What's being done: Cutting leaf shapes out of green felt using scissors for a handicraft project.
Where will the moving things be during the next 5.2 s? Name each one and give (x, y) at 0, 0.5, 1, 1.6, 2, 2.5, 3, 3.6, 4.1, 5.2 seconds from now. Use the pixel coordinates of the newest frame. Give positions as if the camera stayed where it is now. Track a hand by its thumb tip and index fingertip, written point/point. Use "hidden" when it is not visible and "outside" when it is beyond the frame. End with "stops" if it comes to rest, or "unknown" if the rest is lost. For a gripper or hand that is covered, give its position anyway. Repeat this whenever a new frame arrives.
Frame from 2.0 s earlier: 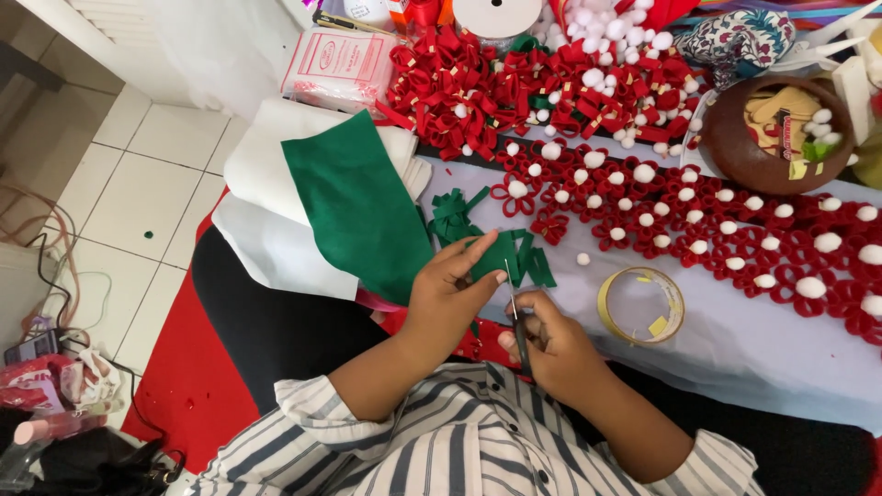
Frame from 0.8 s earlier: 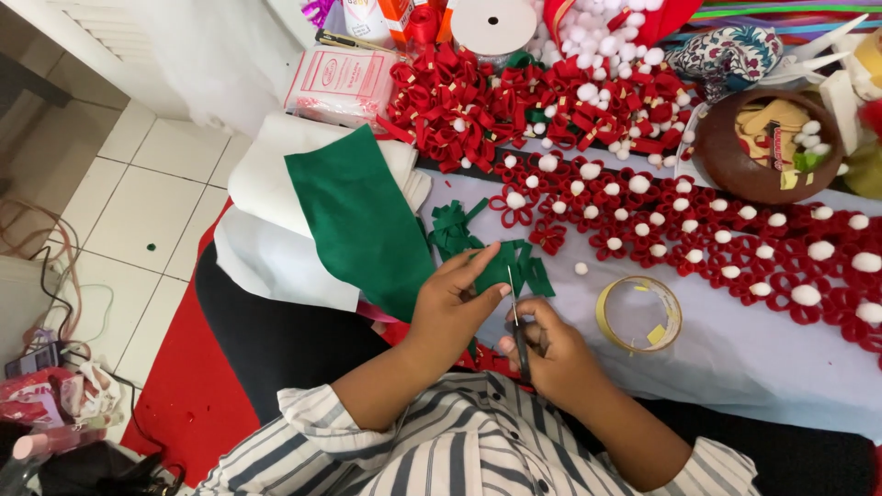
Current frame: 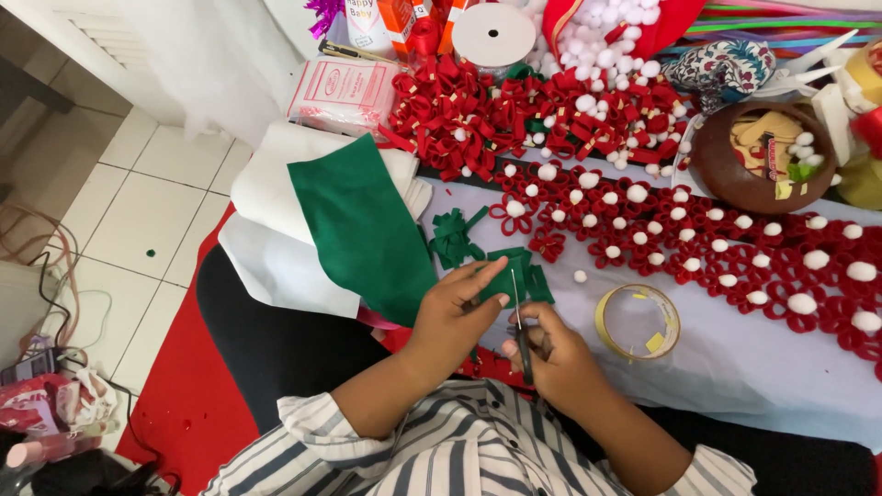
small green felt piece: (500, 280) (503, 279) (502, 278) (505, 281) (480, 269) (485, 274) (488, 274) (486, 272) (496, 282) (496, 280)
left hand: (501, 304)/(504, 263) (504, 306)/(507, 262) (503, 304)/(505, 262) (500, 304)/(511, 261) (482, 291)/(487, 247) (489, 301)/(491, 252) (491, 302)/(495, 251) (491, 298)/(493, 248) (502, 302)/(505, 250) (494, 301)/(501, 251)

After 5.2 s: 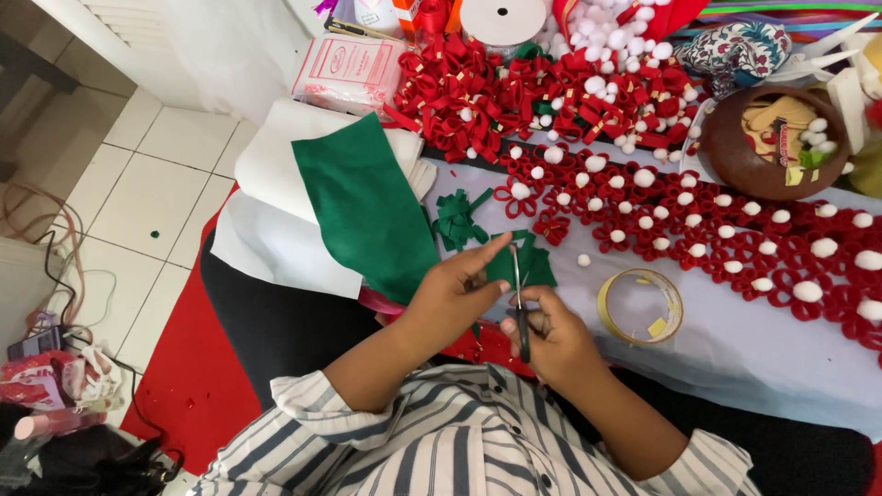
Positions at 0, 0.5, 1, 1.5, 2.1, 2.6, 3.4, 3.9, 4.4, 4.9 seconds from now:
black-handled scissors: (521, 304) (508, 319) (511, 320) (514, 316) (513, 314) (520, 307) (521, 306) (524, 303) (510, 317) (509, 315)
small green felt piece: (500, 265) (486, 246) (493, 255) (499, 258) (498, 258) (506, 266) (507, 268) (509, 271) (491, 252) (492, 259)
left hand: (497, 286)/(506, 236) (480, 271)/(487, 235) (493, 281)/(498, 240) (498, 283)/(501, 241) (498, 282)/(501, 241) (505, 294)/(511, 251) (506, 296)/(512, 252) (510, 288)/(515, 248) (487, 276)/(492, 235) (488, 277)/(494, 240)
right hand: (508, 322)/(514, 303) (495, 346)/(501, 317) (498, 341)/(501, 318) (502, 336)/(504, 314) (502, 338)/(507, 312) (507, 328)/(512, 306) (509, 327)/(514, 303) (509, 318)/(515, 301) (498, 342)/(501, 321) (499, 338)/(499, 318)

